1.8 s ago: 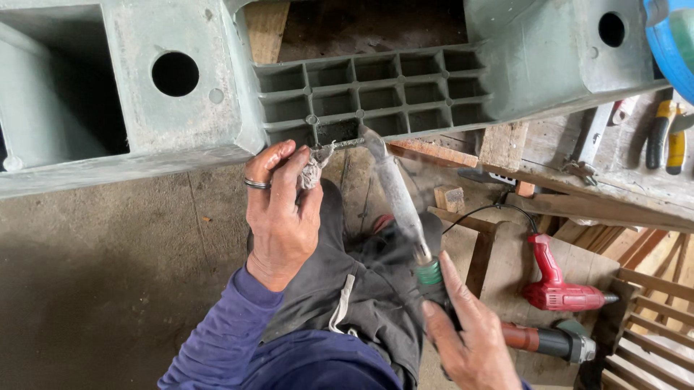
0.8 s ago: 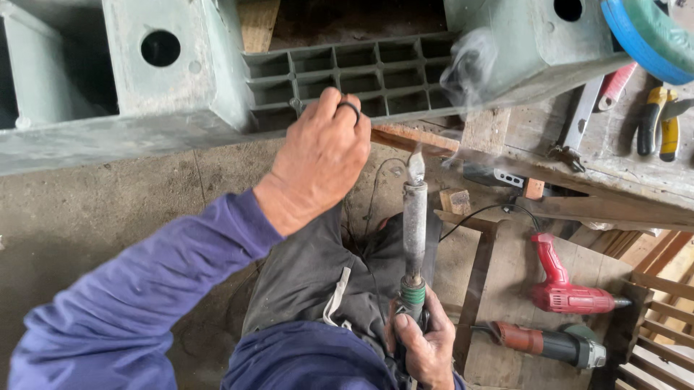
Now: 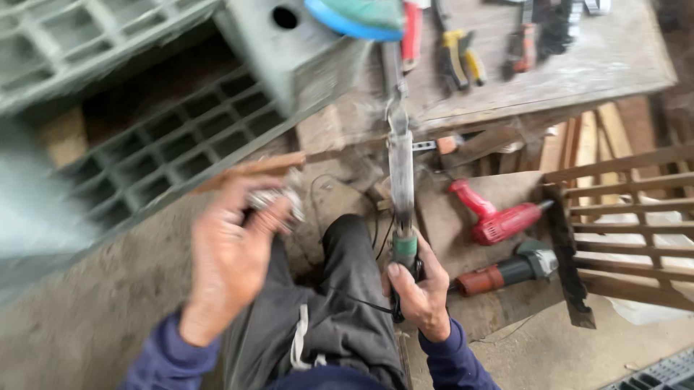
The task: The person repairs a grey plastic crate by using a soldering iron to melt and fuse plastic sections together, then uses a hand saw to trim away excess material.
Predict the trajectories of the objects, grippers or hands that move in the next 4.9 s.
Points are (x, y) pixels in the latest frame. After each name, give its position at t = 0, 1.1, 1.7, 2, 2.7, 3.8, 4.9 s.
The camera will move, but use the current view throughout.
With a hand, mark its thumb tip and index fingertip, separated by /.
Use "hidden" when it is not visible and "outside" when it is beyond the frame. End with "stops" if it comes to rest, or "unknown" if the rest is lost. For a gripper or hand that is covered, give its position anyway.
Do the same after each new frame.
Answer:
soldering iron with green collar: (403, 222) (471, 16) (511, 46) stops
crumpled grey rag: (276, 206) outside (496, 30) (492, 95) (487, 231) (420, 288) hidden
long hand saw with orange and black handle: hidden hidden hidden hidden hidden (424, 347) (581, 274)
left hand: (283, 198)/(282, 187) outside outside (560, 42)/(545, 22) (550, 230)/(542, 214) (454, 288)/(448, 281) outside/(693, 276)
right hand: (394, 264)/(403, 227) outside (548, 9)/outside (545, 64)/(570, 21) (544, 243)/(567, 218) (409, 323)/(416, 324) (615, 305)/(613, 298)

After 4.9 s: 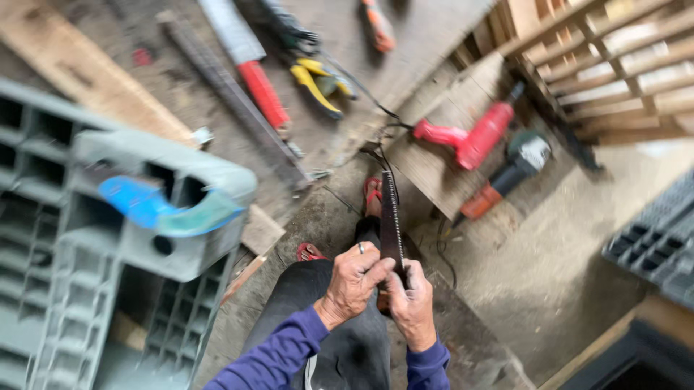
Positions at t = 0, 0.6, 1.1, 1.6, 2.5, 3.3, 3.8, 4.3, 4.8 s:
crumpled grey rag: hidden (267, 230) (227, 175) (234, 170) stops
long hand saw with orange and black handle: (391, 233) (273, 181) (323, 133) (285, 193) (261, 119) (307, 306) (309, 360) (311, 363) (293, 368)
small saw with blue handle: (136, 202) (136, 202) (136, 202) (137, 271) (219, 162) stops
left hand: (390, 260)/(375, 269) (200, 218)/(221, 244) (180, 185)/(172, 169) (119, 339)/(166, 308) (189, 244)/(235, 248) outside outside outside outside
right hand: (388, 273)/(396, 259) (333, 281)/(327, 261) (314, 227)/(310, 216) (269, 269)/(268, 258) (257, 244)/(249, 227) (342, 374)/(333, 370) (383, 381)/(360, 375) (387, 389)/outside outside

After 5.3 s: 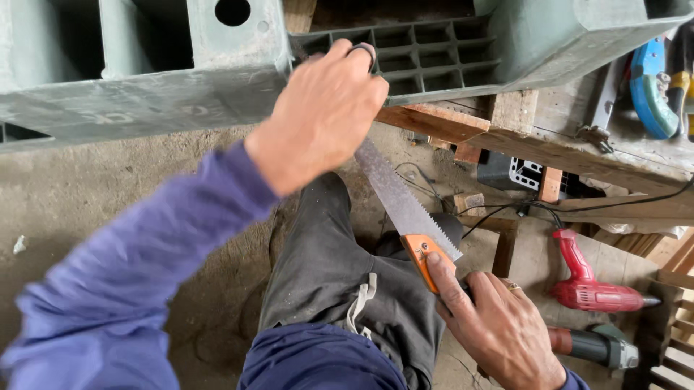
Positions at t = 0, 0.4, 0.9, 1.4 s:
long hand saw with orange and black handle: (401, 204) (423, 208) (413, 199) (409, 212)
left hand: (366, 94)/(358, 94) (346, 92)/(342, 92) (343, 109)/(341, 95) (347, 97)/(349, 91)
right hand: (443, 305)/(435, 248) (466, 299)/(458, 249) (467, 294)/(447, 244) (473, 309)/(428, 257)

